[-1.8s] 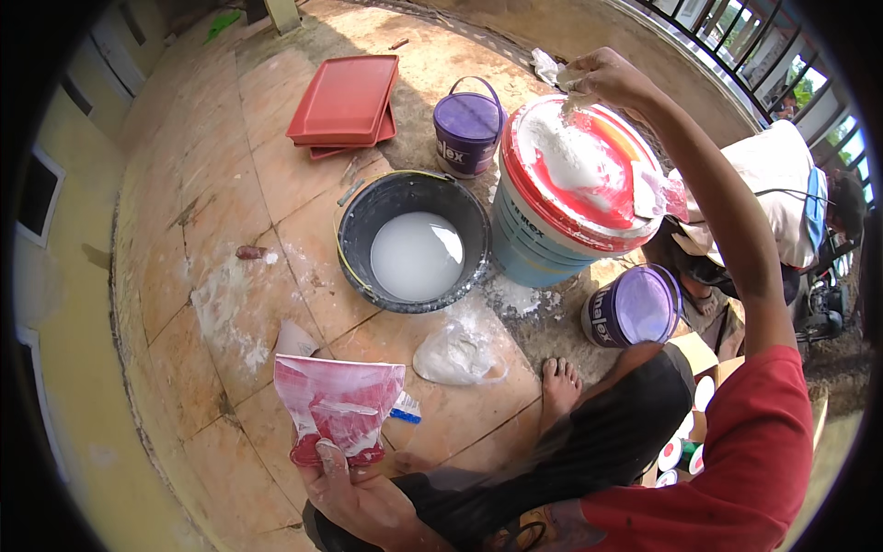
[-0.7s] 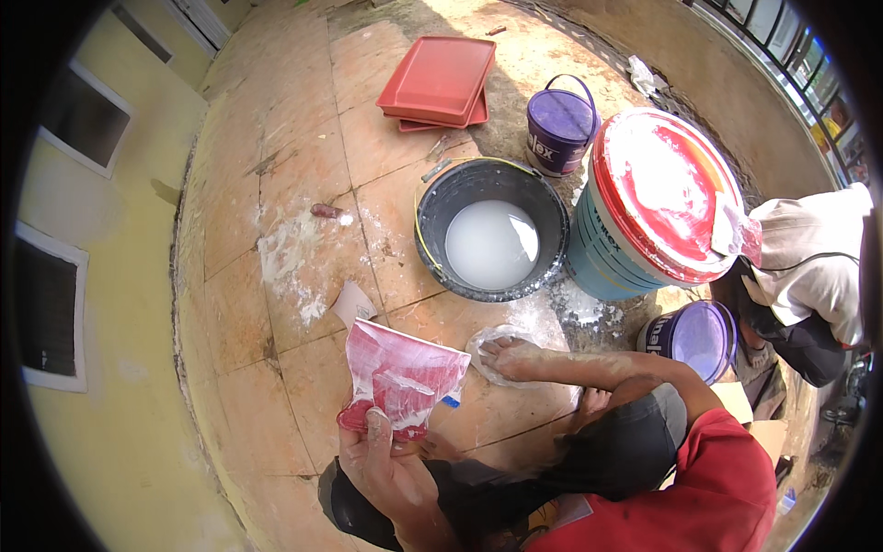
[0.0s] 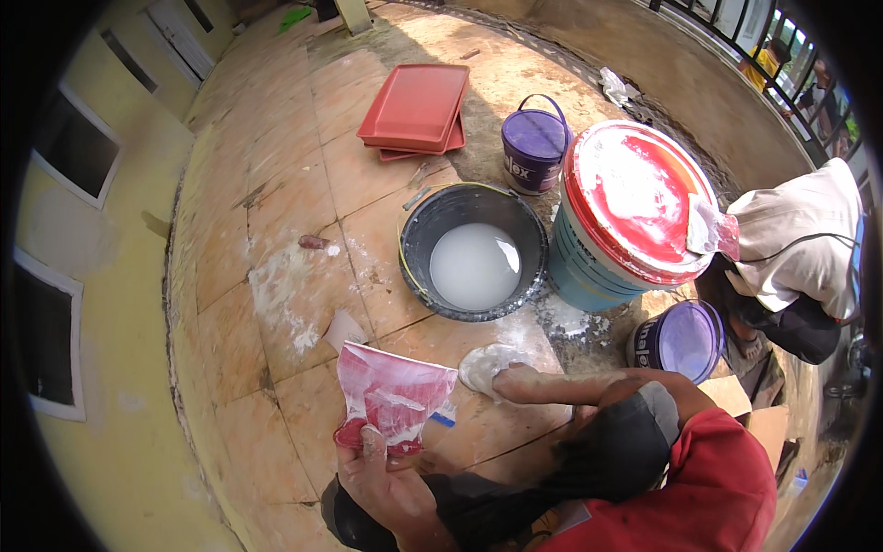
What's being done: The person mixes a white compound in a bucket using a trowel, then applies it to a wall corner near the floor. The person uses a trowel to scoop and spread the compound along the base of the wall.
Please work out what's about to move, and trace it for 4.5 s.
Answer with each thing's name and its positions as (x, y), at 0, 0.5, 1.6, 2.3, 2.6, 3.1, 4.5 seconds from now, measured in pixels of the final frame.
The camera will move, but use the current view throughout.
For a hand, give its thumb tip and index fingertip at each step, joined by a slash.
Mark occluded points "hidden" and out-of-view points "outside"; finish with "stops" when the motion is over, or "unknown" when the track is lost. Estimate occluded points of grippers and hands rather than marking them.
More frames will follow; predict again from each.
wide red plastic scraper: (392, 399) (389, 396) (391, 393) (393, 402) (383, 396) (386, 396) (363, 410)
small paste-covered scoop: hidden hidden (635, 130) hidden hidden hidden (486, 243)
left hand: (366, 438)/(362, 414) (367, 437)/(361, 412) (366, 434)/(360, 414) (368, 439)/(360, 418) (362, 433)/(354, 411) (365, 434)/(360, 412) (340, 454)/(327, 428)
right hand: (501, 393)/(501, 389) (503, 373)/(503, 368) (649, 139)/(639, 116) (489, 273)/(485, 268) (479, 262)/(482, 258) (481, 247)/(489, 255) (490, 257)/(486, 249)

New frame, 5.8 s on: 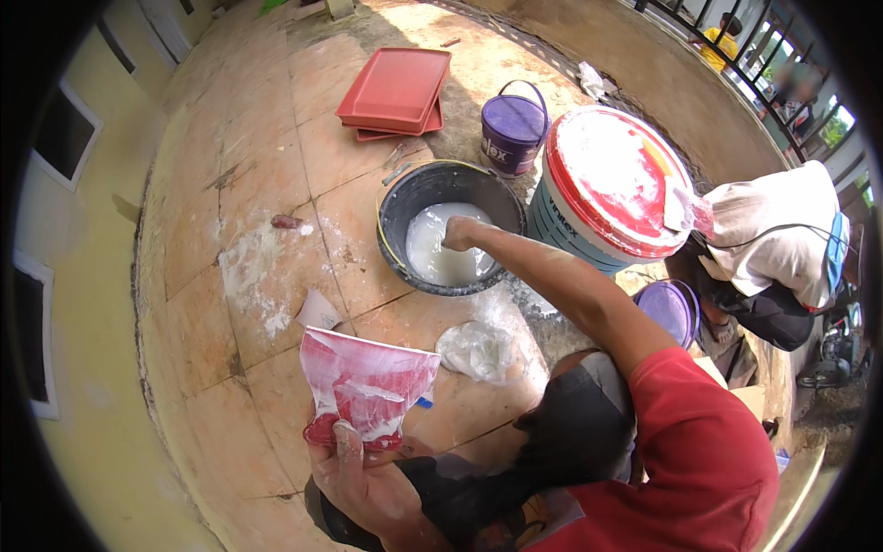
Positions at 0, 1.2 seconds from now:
wide red plastic scraper: (364, 386) (304, 417)
small paste-covered scoop: (446, 244) (509, 151)
left hand: (343, 435)/(330, 410) (288, 462)/(266, 434)
right hand: (447, 244)/(456, 239) (532, 176)/(522, 176)

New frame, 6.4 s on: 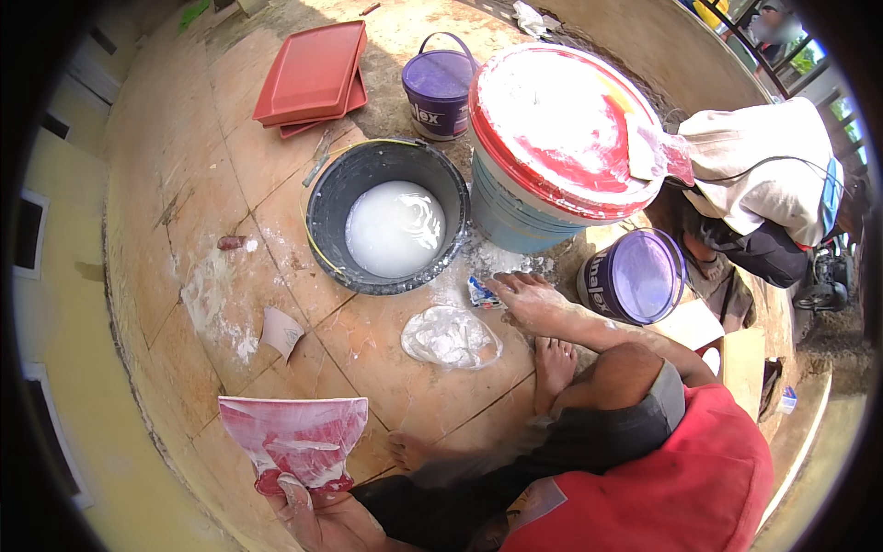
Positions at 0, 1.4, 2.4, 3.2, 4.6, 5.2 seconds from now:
wide red plastic scraper: hidden (493, 117) (480, 120) (472, 113) (479, 124) (480, 113)
narrow red plastic scraper: (658, 153) hidden hidden hidden hidden (626, 134)
small paste-covered scoop: hidden (558, 112) (542, 106) (523, 83) (517, 106) hidden
right hand: (515, 309)/(502, 280) (595, 117)/(575, 115) (584, 97)/(564, 92) (547, 72)/(532, 72) (564, 92)/(545, 82) (622, 121)/(621, 124)

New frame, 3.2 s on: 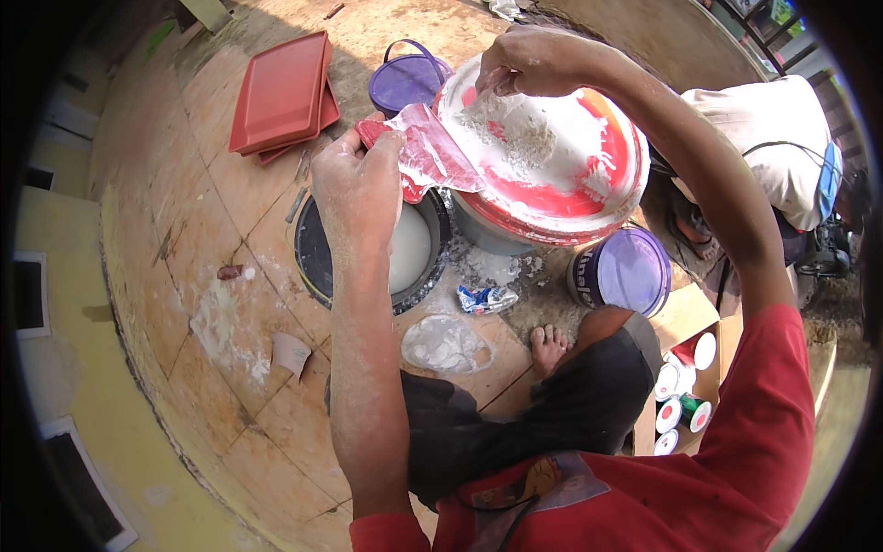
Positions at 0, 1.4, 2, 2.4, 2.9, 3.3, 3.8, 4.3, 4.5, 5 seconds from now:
wide red plastic scraper: (428, 153) (436, 164) (434, 156) (428, 152) (463, 112) (490, 99) (488, 92) (502, 94) (516, 98) (477, 114)
narrow red plastic scraper: hidden hidden (599, 136) (554, 98) (559, 131) (544, 114) (500, 153) (547, 143) (544, 166) (546, 144)
small paste-covered scoop: (483, 99) (480, 123) hidden hidden hidden hidden hidden hidden hidden hidden
left hand: (395, 133)/(392, 122) (400, 147)/(394, 128) (396, 133)/(399, 133) (390, 130)/(392, 125) (450, 95)/(443, 100) (493, 79)/(484, 61) (499, 71)/(475, 75) (505, 76)/(491, 70) (529, 95)/(510, 82) (484, 114)/(467, 123)
right hand: (507, 85)/(491, 85) (528, 103)/(507, 93) (594, 125)/(593, 128) (542, 89)/(543, 96) (581, 141)/(550, 131) (562, 128)/(539, 120) (546, 152)/(521, 148) (583, 140)/(558, 132) (590, 156)/(572, 146) (565, 137)/(574, 145)

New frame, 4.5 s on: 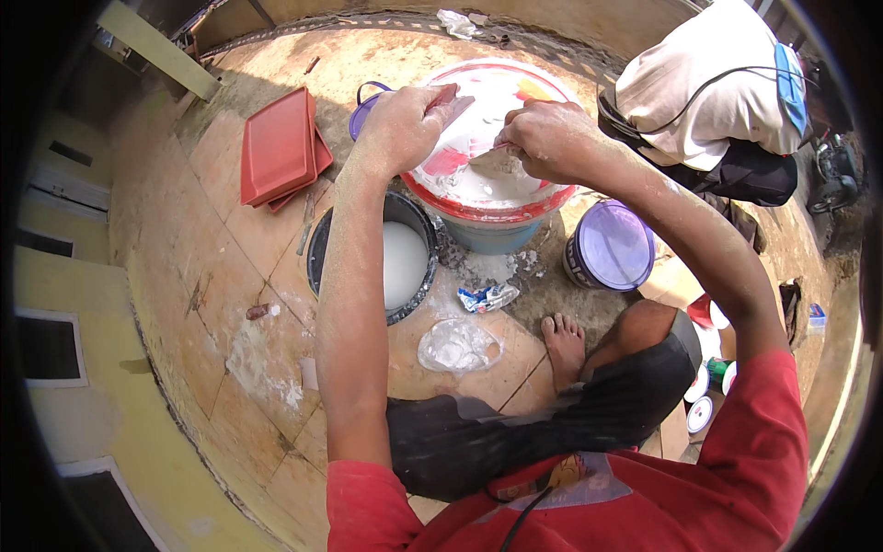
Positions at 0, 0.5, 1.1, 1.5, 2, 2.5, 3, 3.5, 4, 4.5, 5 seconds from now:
wide red plastic scraper: (448, 108) (422, 129) (412, 163) (424, 161) (427, 167) (436, 166) (426, 186) (432, 188) (454, 187) (494, 176) (474, 175)
narrow red plastic scraper: (499, 160) (493, 132) (567, 162) (571, 168) (564, 157) (542, 93) (442, 121) (514, 168) (528, 145) (525, 126) (536, 150)
left hand: (454, 102)/(444, 96) (425, 128)/(417, 139) (411, 154)/(413, 175) (422, 155)/(422, 178) (421, 161)/(423, 184) (420, 170)/(424, 192) (414, 180)/(420, 204) (419, 184)/(422, 208) (431, 188)/(435, 209) (460, 169)/(470, 179) (433, 166)/(445, 169)
right hand: (531, 139)/(515, 135) (503, 128)/(517, 134) (574, 159)/(574, 167) (570, 167)/(573, 177) (558, 161)/(560, 171) (520, 99)/(539, 113) (452, 119)/(461, 114) (542, 179)/(506, 166) (557, 157)/(526, 137) (574, 139)/(540, 117) (574, 168)/(538, 143)

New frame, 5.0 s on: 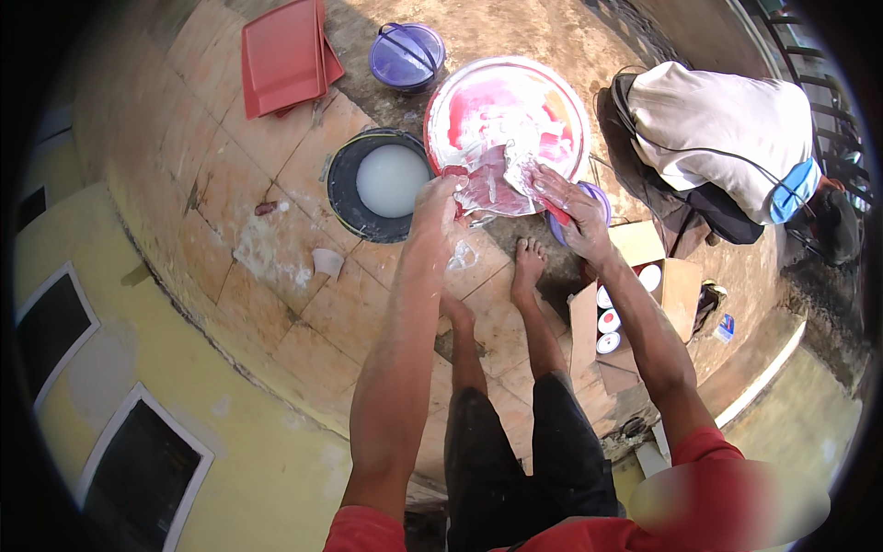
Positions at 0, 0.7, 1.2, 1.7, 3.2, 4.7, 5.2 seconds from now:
wide red plastic scraper: (486, 186) (470, 183) (467, 222) (458, 243) (452, 262) (474, 343) (476, 338)
narrow red plastic scraper: (534, 186) (533, 213) (533, 173) (491, 212) (551, 144) (522, 177) (522, 177)
left hand: (457, 174)/(465, 172) (454, 181)/(460, 172) (444, 223)/(451, 224) (434, 248)/(439, 246) (432, 267)/(438, 264) (463, 350)/(466, 350) (466, 346)/(472, 347)
right hand: (554, 207)/(537, 185) (561, 244)/(543, 206) (556, 188)/(538, 174) (506, 226)/(496, 208) (549, 148)/(550, 153) (477, 290)/(466, 274) (445, 266)/(436, 257)

